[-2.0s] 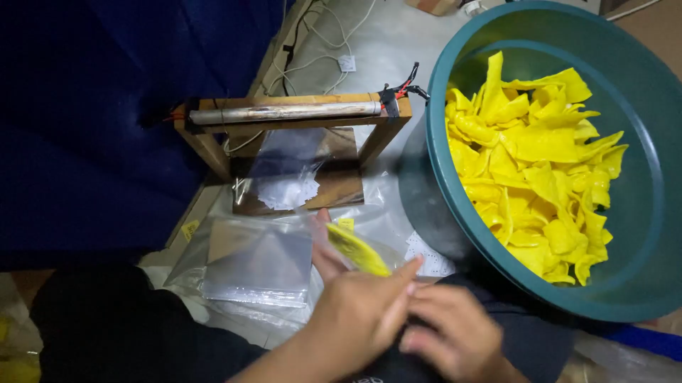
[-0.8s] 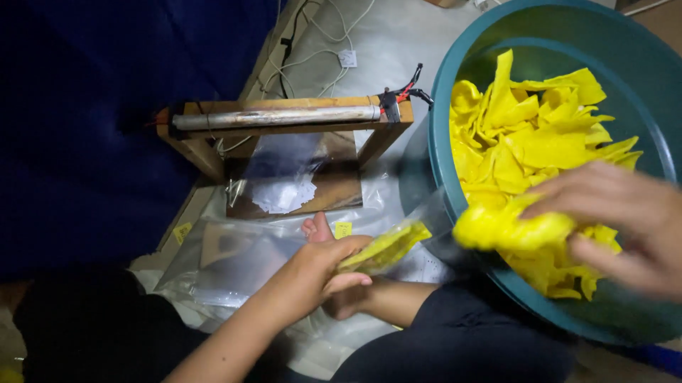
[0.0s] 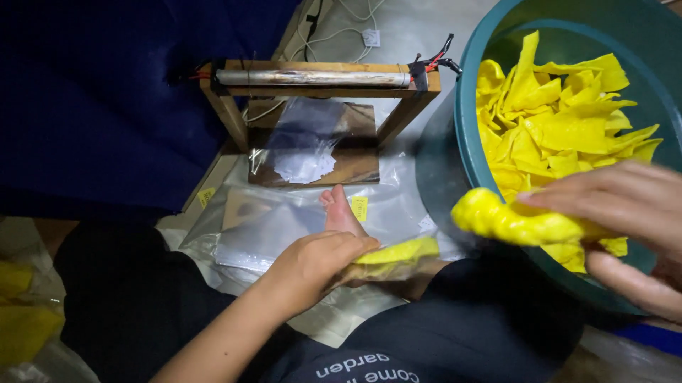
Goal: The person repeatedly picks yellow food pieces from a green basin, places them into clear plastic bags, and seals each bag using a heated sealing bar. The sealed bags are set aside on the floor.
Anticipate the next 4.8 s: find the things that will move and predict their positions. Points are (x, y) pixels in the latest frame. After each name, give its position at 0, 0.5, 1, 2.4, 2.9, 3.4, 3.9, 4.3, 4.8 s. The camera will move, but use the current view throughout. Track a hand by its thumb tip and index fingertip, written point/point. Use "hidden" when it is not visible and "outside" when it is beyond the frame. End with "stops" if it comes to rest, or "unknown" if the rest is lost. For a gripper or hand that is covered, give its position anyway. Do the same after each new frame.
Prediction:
clear plastic bag with flat yellow piece: (396, 259) (422, 258) (426, 260) (418, 234) (351, 191) (340, 185) (328, 168) (344, 147) (341, 144)
rolled yellow food piece: (517, 221) (503, 144) stops
left hand: (348, 268)/(376, 248) (391, 284)/(392, 248) (410, 278)/(410, 252) (385, 288)/(393, 237) (346, 242)/(327, 168) (296, 186)/(302, 178) (285, 169)/(289, 153) (305, 110)/(305, 104) (297, 97)/(299, 100)
right hand: (576, 249)/(523, 202) (465, 286)/(468, 230) (458, 245)/(457, 237) (465, 217)/(459, 189) (408, 184)/(399, 179) (399, 173)/(398, 167) (384, 161)/(377, 152) (403, 93)/(403, 100) (392, 90)/(396, 92)

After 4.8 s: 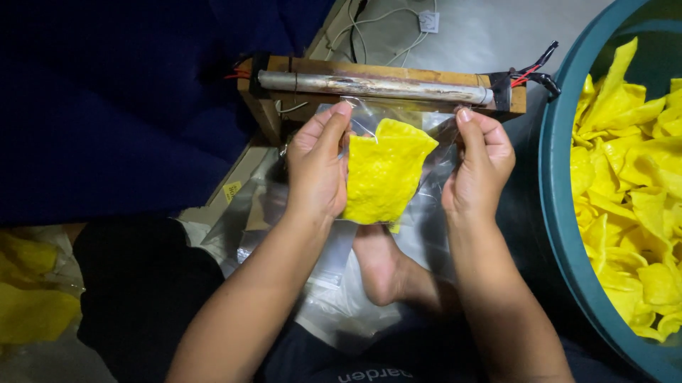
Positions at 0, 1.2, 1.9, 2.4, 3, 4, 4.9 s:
clear plastic bag with flat yellow piece: (392, 168) (394, 305) hidden hidden hidden hidden hidden
clear plastic bag: hidden hidden (301, 235) (378, 285) (448, 292) (447, 270) (453, 294)
curved yellow food piece: hidden hidden hidden hidden hidden (663, 166) (505, 313)
left hand: (347, 110)/(348, 112) (332, 318)/(341, 305) (148, 288)/(202, 263) (315, 283)/(307, 286) (430, 291)/(431, 247) (427, 280)/(433, 271) (480, 256)/(486, 254)
right hand: (462, 110)/(466, 113) (506, 286)/(475, 273) (347, 219)/(360, 222) (448, 272)/(458, 270) (681, 231)/(675, 231) (671, 156)/(662, 148) outside/(501, 374)

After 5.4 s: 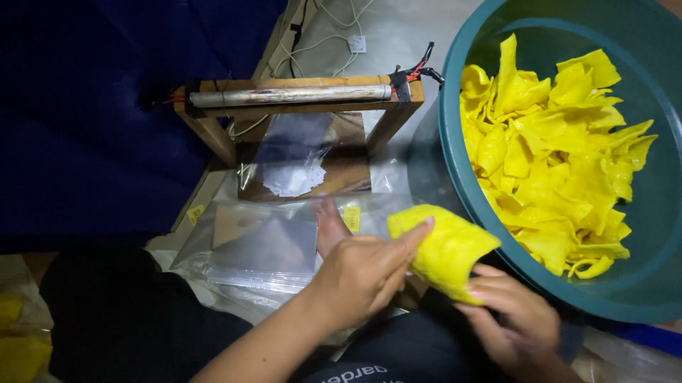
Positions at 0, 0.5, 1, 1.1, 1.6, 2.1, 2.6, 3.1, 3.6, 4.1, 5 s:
rolled yellow food piece: (491, 150) (491, 150) (491, 150) (491, 150) (491, 150) (491, 150) (517, 138) (455, 239) (412, 247) (337, 244) (322, 239)
clear plastic bag: (410, 250) (404, 236) (396, 231) (409, 245) (431, 251) (431, 250) (415, 223) (428, 259) (403, 270) (343, 251) (323, 239)
curved yellow food piece: (444, 250) (417, 251) (399, 236) (396, 241) (414, 257) (425, 251) (409, 224) (413, 260) (392, 268) (334, 257) (314, 241)
left hand: (404, 259)/(425, 223) (388, 240)/(398, 201) (416, 275)/(432, 239) (395, 251)/(425, 224) (403, 294)/(411, 217) (425, 284)/(418, 231) (408, 249)/(392, 201) (425, 294)/(417, 214) (416, 279)/(407, 232) (353, 257)/(346, 226) (274, 225)/(264, 222)
right hand: (461, 307)/(467, 298) (455, 313)/(431, 293) (436, 286)/(426, 265) (417, 342)/(422, 303) (435, 299)/(455, 249) (509, 135)/(507, 108) (497, 152)/(499, 116) (458, 227)/(463, 183) (430, 270)/(430, 264) (362, 268)/(364, 247) (401, 195)/(418, 194)

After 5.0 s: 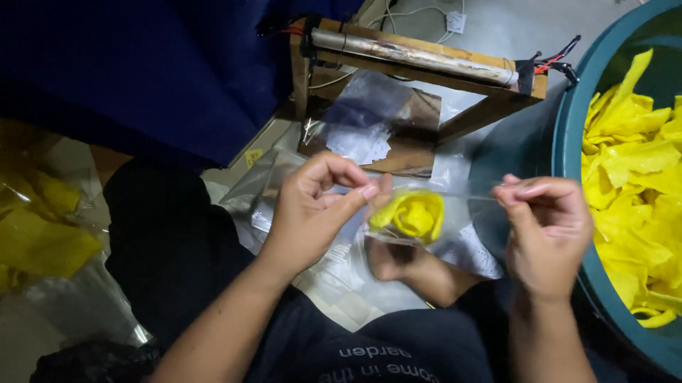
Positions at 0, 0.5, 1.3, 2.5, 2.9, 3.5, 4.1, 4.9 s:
rolled yellow food piece: (416, 216) (404, 146) (420, 136) hidden hidden hidden hidden hidden
clear plastic bag: (413, 216) (406, 148) (418, 136) (196, 301) hidden hidden hidden hidden
curved yellow food piece: (403, 216) (396, 147) (407, 146) (196, 303) hidden hidden hidden hidden
clear plastic bag: hidden hidden hidden hidden (350, 208) (494, 263) (501, 232) (462, 179)
flat yellow food piece: hidden hidden hidden hidden hidden hidden outside (536, 234)
left hand: (373, 189)/(364, 183) (370, 137)/(370, 131) (386, 76)/(385, 79) (185, 213)/(181, 192) (346, 242)/(352, 205) (503, 307)/(499, 287) (494, 190)/(519, 174) (498, 212)/(501, 196)
right hand: (503, 193)/(526, 196) (465, 131)/(468, 138) (486, 86)/(490, 89) (416, 186)/(410, 182) (374, 217)/(371, 196) (496, 299)/(500, 296) outside (555, 281)/(535, 221)

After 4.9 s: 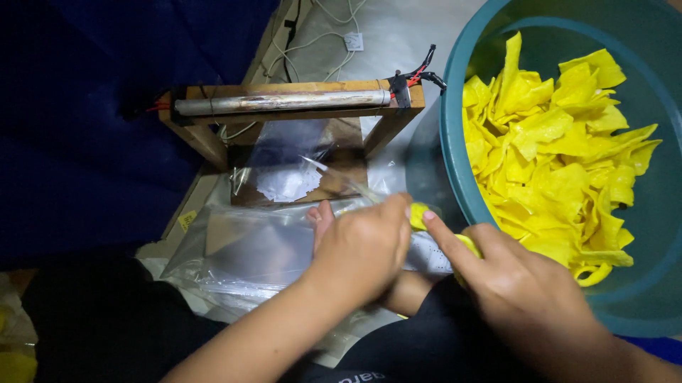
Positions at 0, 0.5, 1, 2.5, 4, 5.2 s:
clear plastic bag: (362, 197) (387, 225) (414, 253) (419, 265) (435, 267) (376, 321)
flat yellow food piece: (439, 232) (412, 235) (420, 257) (409, 264) (430, 268) (365, 324)
long yellow food strip: hidden hidden hidden (559, 118) (560, 122) (377, 299)
left hand: (401, 220)/(403, 202) (402, 245)/(418, 206) (431, 303)/(422, 236) (400, 286)/(396, 242) (432, 291)/(423, 242) (373, 300)/(366, 251)
right hand: (468, 273)/(434, 220) (441, 271)/(452, 270) (448, 288)/(441, 281) (531, 163)/(526, 120) (575, 133)/(585, 123) (393, 242)/(402, 244)

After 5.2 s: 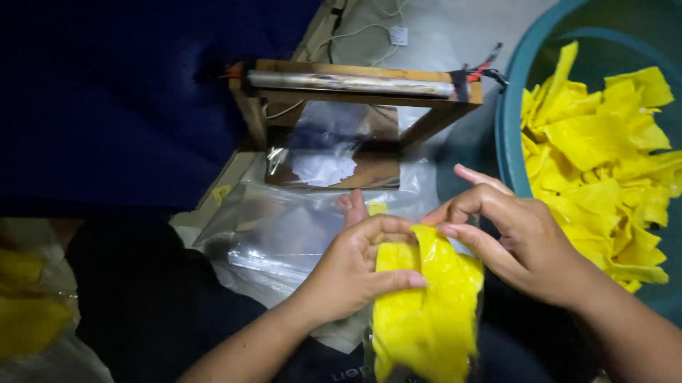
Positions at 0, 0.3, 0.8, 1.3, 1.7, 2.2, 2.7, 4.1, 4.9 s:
clear plastic bag: (425, 303) (402, 288) (399, 259) (366, 260) (366, 223) (353, 186) (374, 152) (375, 151) (368, 215)
flat yellow food piece: (410, 306) (390, 294) (395, 258) (361, 264) (358, 225) (349, 186) (368, 159) (368, 156) (360, 216)
long yellow food strip: (442, 279) (408, 276) (399, 261) (365, 260) (370, 222) (356, 183) (382, 137) (384, 135) hidden
left hand: (421, 284)/(415, 237) (408, 298)/(406, 228) (377, 282)/(370, 245) (363, 229)/(378, 223) (321, 208)/(317, 198) (314, 181)/(314, 164) (331, 107)/(332, 106) (331, 103)/(330, 102) (356, 248)/(353, 244)
right hand: (452, 229)/(459, 232) (421, 292)/(427, 258) (470, 277)/(457, 271) (409, 246)/(392, 227) (439, 210)/(448, 209) (407, 180)/(405, 174) (429, 105)/(432, 113) (433, 108)/(434, 111) (392, 250)/(379, 214)

